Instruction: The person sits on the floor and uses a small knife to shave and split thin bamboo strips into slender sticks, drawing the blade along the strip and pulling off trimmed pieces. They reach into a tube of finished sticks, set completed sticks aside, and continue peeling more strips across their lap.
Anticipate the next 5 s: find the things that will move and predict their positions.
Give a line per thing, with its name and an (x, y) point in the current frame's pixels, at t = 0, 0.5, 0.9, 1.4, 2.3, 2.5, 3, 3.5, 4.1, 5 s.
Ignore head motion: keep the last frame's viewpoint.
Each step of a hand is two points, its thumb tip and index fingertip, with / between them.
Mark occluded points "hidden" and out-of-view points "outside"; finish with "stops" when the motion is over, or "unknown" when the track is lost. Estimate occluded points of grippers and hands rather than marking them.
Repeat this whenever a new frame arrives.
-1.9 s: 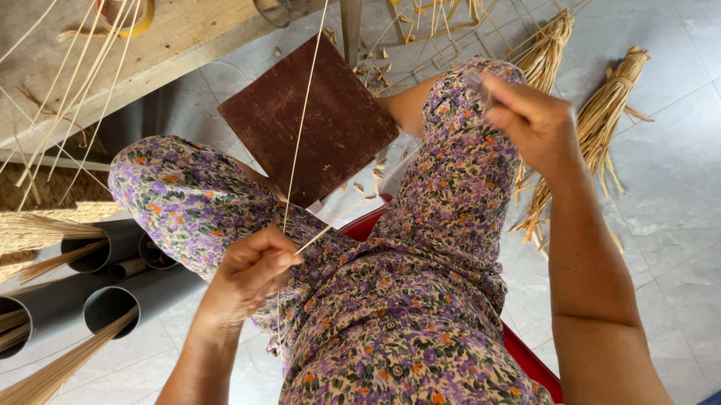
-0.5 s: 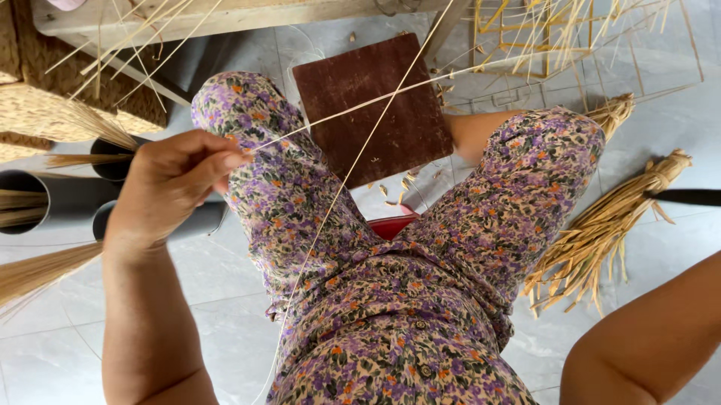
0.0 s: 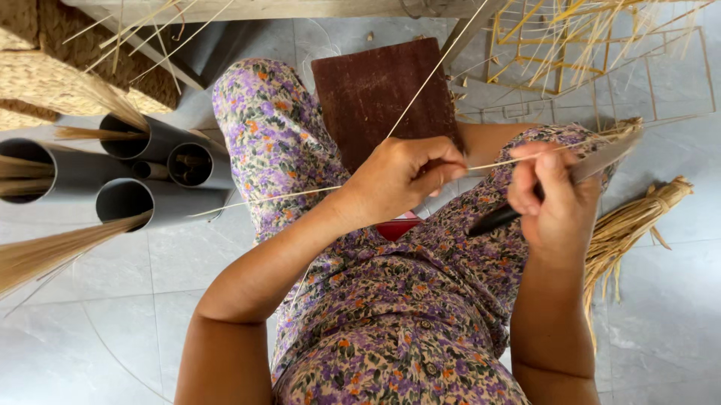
black-handled knife: (558, 182) (718, 201) outside (518, 27) (541, 34) (558, 29) (570, 31) (578, 35) (589, 24) outside
thin bamboo strip: (456, 170) (502, 123) outside outside (530, 11) (541, 8) (492, 21) (489, 36) (488, 25) outside
left hand: (457, 174)/(458, 168) (283, 104)/(287, 102) (319, 44)/(323, 46) (388, 38)/(389, 29) (363, 1)/outside outside unknown
right hand: (553, 156)/(526, 158) outside outside outside (523, 6)/(504, 16) outside/(525, 5) (557, 5)/(537, 14) (563, 15)/(542, 23) (568, 14)/(545, 18) outside

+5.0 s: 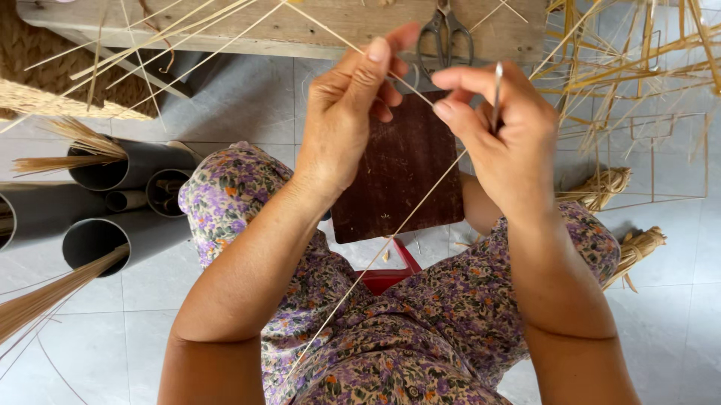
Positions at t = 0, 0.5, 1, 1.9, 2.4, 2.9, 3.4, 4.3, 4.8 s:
black-handled knife: (497, 99) (547, 60) (571, 27) outside outside stops
thin bamboo strip: (366, 54) (501, 4) (533, 7) outside outside outside (577, 21) outside outside
bundle of bamboo sticks: (90, 139) (90, 139) (90, 139) (90, 139) (90, 139) (90, 139) (90, 139) (8, 152) outside
left hand: (382, 52)/(412, 36) (495, 56)/(490, 23) (481, 67)/(484, 64) (463, 35)/(463, 27) (485, 15)/(487, 7) (172, 94)/(168, 77) (75, 150)/(75, 146) (74, 112)/(61, 115) outside
right hand: (446, 103)/(451, 89) (503, 25)/(518, 37) outside outside (522, 66)/(507, 63) (583, 66)/(570, 73) (571, 69)/(561, 61) (550, 87)/(539, 88) (554, 82)/(543, 78)

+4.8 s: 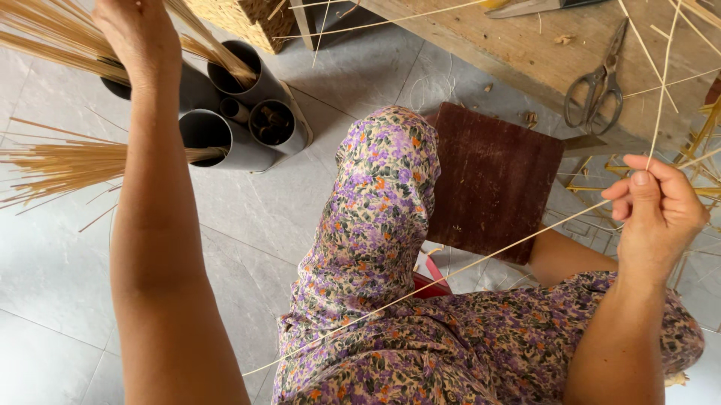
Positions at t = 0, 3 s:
thin bamboo strip: (665, 81) (676, 119)
right hand: (639, 174)/(630, 166) (638, 190)/(633, 174)

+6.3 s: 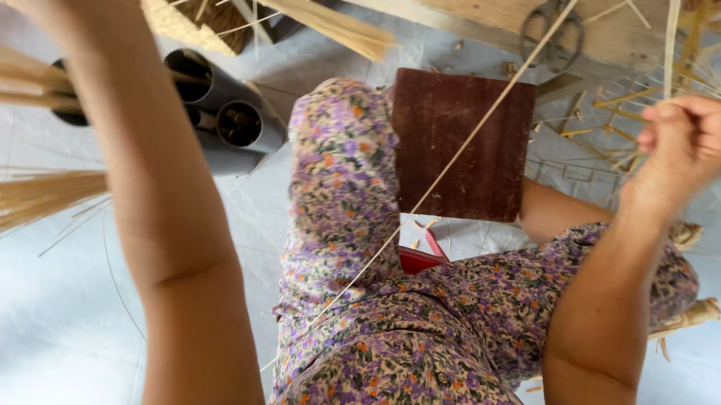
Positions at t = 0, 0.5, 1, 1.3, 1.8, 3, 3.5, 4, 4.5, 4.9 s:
thin bamboo strip: (670, 51) (682, 78) (664, 40) (635, 52) (479, 68) (540, 46) (553, 66) (568, 105) (556, 119) (559, 138)
metal scissors: (554, 28) (554, 28) (554, 28) (554, 28) (554, 28) (556, 26) (539, 198) (527, 178) (530, 192) (575, 219)
right hand: (667, 111)/(670, 112) (678, 121)/(671, 124) (665, 118)/(664, 119) (644, 112)/(645, 115) (555, 126)/(565, 120) (541, 56)/(569, 11) (492, 230)/(531, 186) (488, 197)/(522, 158) (500, 223)/(509, 177) (567, 270)/(522, 202)

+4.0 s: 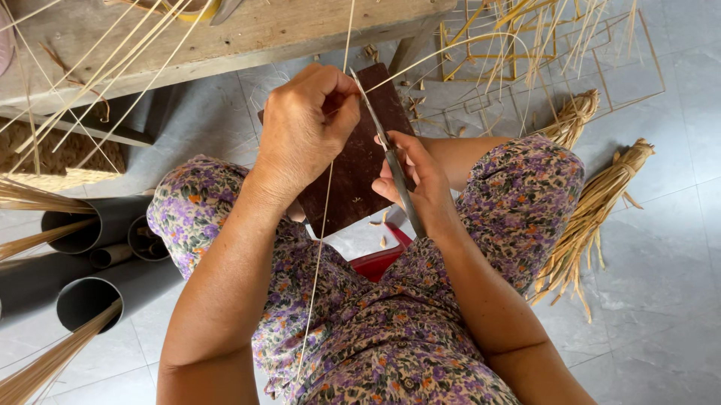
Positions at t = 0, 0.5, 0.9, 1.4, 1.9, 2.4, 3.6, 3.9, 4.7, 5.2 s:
thin bamboo strip: (372, 89) (361, 109) (364, 126) (377, 109) (324, 58) (459, 98) (326, 46) (342, 62) (389, 121) (367, 184)
metal scissors: (390, 155) (389, 170) (413, 181) (436, 163) (433, 117) (413, 105) (377, 214) (485, 172) (449, 148) (422, 202)
left hand: (349, 99)/(348, 95) (357, 139)/(380, 67) (397, 124)/(408, 115) (394, 108)/(396, 115) (331, 82)/(380, 89) (300, 57)/(358, 69) (319, 64)/(340, 61) (317, 96)/(340, 100) (346, 148)/(358, 159) (386, 150)/(398, 94)
right hand: (374, 186)/(382, 140) (385, 206)/(375, 163) (432, 223)/(385, 182) (456, 213)/(407, 167) (386, 148)/(414, 110) (378, 115)/(386, 78) (393, 237)/(391, 206) (456, 202)/(464, 152) (441, 183)/(432, 137) (451, 261)/(398, 205)

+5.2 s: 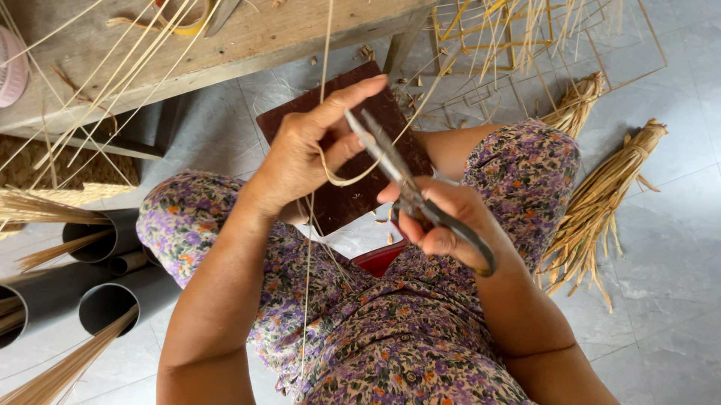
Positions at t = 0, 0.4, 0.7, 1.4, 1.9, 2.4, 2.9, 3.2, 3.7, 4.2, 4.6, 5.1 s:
thin bamboo strip: (355, 178) (321, 212) (350, 192) (170, 114) (177, 97) (233, 118) (263, 105) (361, 95) (381, 24) (241, 59) (313, 52) (280, 59)
metal scissors: (408, 191) (378, 233) (386, 217) (385, 178) (364, 158) (304, 193) (304, 193) (304, 193) (304, 193) (304, 193) hidden hidden
left hand: (372, 144)/(378, 89) (402, 150)/(418, 131) (394, 137)/(410, 115) (2, 72)/(65, 48) (33, 82)/(93, 68) (130, 56)/(190, 66) (120, 55)/(172, 73) (225, 69)/(220, 58) (322, 81)/(336, 79) (247, 70)/(264, 55) (296, 92)/(312, 83) (268, 93)/(284, 84)
right hand: (435, 247)/(387, 197) (413, 287)/(350, 235) (418, 276)/(358, 222) (385, 195)/(395, 166) (377, 183)/(379, 153) (305, 175)/(324, 88) (387, 125)/(376, 123) (444, 116)/(433, 116) (466, 62)/(464, 47) (329, 154)/(322, 121) (305, 155)/(298, 151) (294, 167)/(296, 168)

